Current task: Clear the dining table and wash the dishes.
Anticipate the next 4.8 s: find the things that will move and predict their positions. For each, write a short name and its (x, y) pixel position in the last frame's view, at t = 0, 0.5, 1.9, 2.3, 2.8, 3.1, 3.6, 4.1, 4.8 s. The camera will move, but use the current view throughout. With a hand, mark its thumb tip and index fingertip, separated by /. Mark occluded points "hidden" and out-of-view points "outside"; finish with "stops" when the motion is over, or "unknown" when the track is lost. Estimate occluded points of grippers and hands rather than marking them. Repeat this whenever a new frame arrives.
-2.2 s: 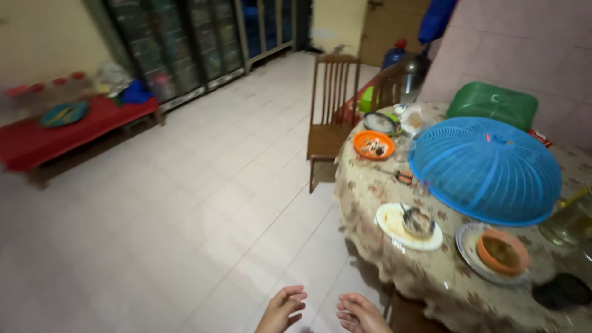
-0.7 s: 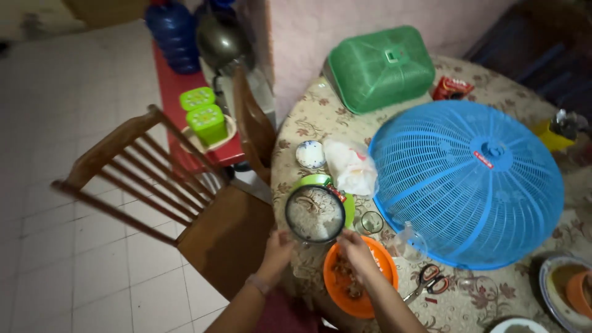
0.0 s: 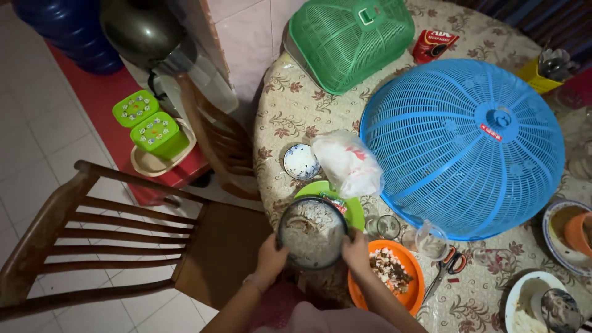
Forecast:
dark-rimmed speckled plate: (313, 233) (386, 268) outside outside outside outside outside outside outside
left hand: (287, 245)/(280, 230) (341, 259)/(349, 240) outside outside outside outside outside outside outside
right hand: (345, 237)/(354, 226) (421, 289)/(417, 274) outside outside outside outside outside outside outside

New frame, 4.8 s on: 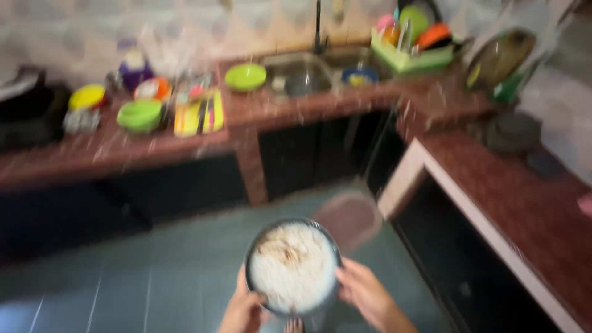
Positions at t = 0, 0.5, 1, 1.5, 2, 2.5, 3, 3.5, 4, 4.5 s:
dark-rimmed speckled plate: (293, 267) (326, 125) (309, 73) (308, 55) (308, 56) (316, 79) (308, 79) stops
left hand: (258, 307)/(253, 264) (308, 141)/(301, 126) (298, 89)/(288, 85) (301, 74)/(292, 71) (305, 74)/(294, 73) (307, 83)/(300, 80) (297, 83)/(294, 85) stops
right hand: (336, 273)/(324, 265) (356, 143)/(351, 141) (331, 81)/(326, 84) (329, 50)/(331, 49) (321, 74)/(320, 76) (322, 88)/(319, 90) (313, 85)/(316, 91) (319, 95)/(318, 97) stops

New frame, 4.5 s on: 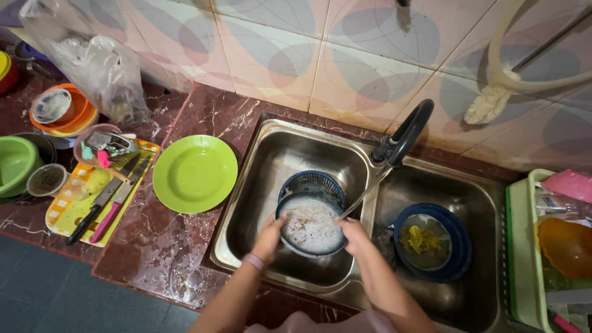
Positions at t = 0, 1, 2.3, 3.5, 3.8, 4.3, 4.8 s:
dark-rimmed speckled plate: (313, 225) (330, 216) (298, 220) (188, 172) (171, 178) hidden hidden
left hand: (286, 218)/(288, 212) (310, 226)/(307, 218) (275, 209)/(270, 200) (164, 184)/(163, 159) (139, 252)/(132, 236) outside outside
right hand: (335, 219)/(335, 217) (347, 225)/(359, 217) (330, 216)/(331, 202) (235, 170)/(238, 161) (150, 227)/(154, 226) outside outside

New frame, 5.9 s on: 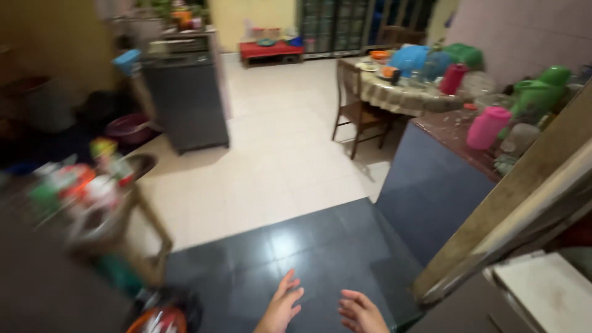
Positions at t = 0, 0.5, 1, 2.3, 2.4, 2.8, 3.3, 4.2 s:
left hand: (300, 289)/(292, 271) (301, 180)/(295, 180) (300, 125)/(297, 129) (327, 44)/(329, 48) (331, 43)/(334, 46) (342, 43)/(344, 46) (372, 44)/(374, 47) (393, 54)/(396, 53)
right hand: (346, 300)/(344, 294) (338, 160)/(338, 160) (327, 103)/(326, 106) (341, 55)/(342, 57) (347, 56)/(348, 58) (351, 40)/(352, 42) (374, 45)/(375, 47) (393, 61)/(394, 62)

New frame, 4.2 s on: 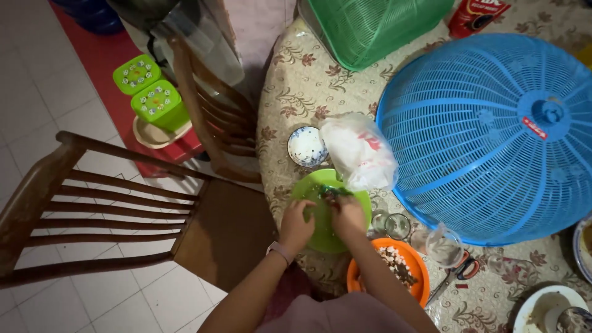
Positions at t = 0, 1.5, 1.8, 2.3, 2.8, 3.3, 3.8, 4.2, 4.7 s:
red sauce sachet: (335, 197) (339, 204) (354, 225) outside outside outside outside outside outside
green sauce sachet: (326, 191) (314, 203) (332, 216) (498, 321) outside outside outside outside outside
left hand: (312, 216)/(313, 205) (311, 218)/(307, 211) (332, 232)/(332, 217) outside/(488, 313) outside outside outside outside outside
right hand: (331, 210)/(332, 206) (339, 222)/(338, 217) (346, 233)/(340, 227) outside outside outside outside outside outside

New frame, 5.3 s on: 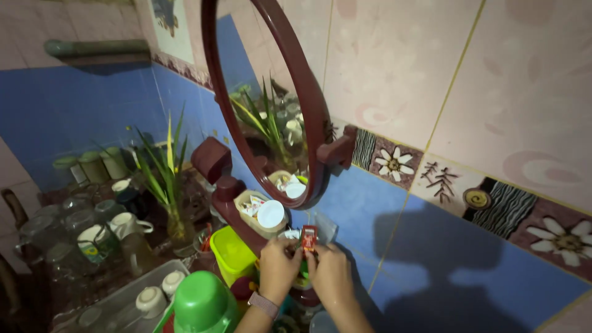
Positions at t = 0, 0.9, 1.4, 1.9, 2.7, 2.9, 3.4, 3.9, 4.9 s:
red sauce sachet: (309, 239) (301, 261) hidden hidden hidden hidden hidden hidden hidden
green sauce sachet: (300, 240) (289, 268) hidden hidden hidden hidden hidden hidden hidden
left hand: (300, 250)/(295, 242) outside unknown
right hand: (309, 254)/(311, 248) outside/(250, 330) unknown

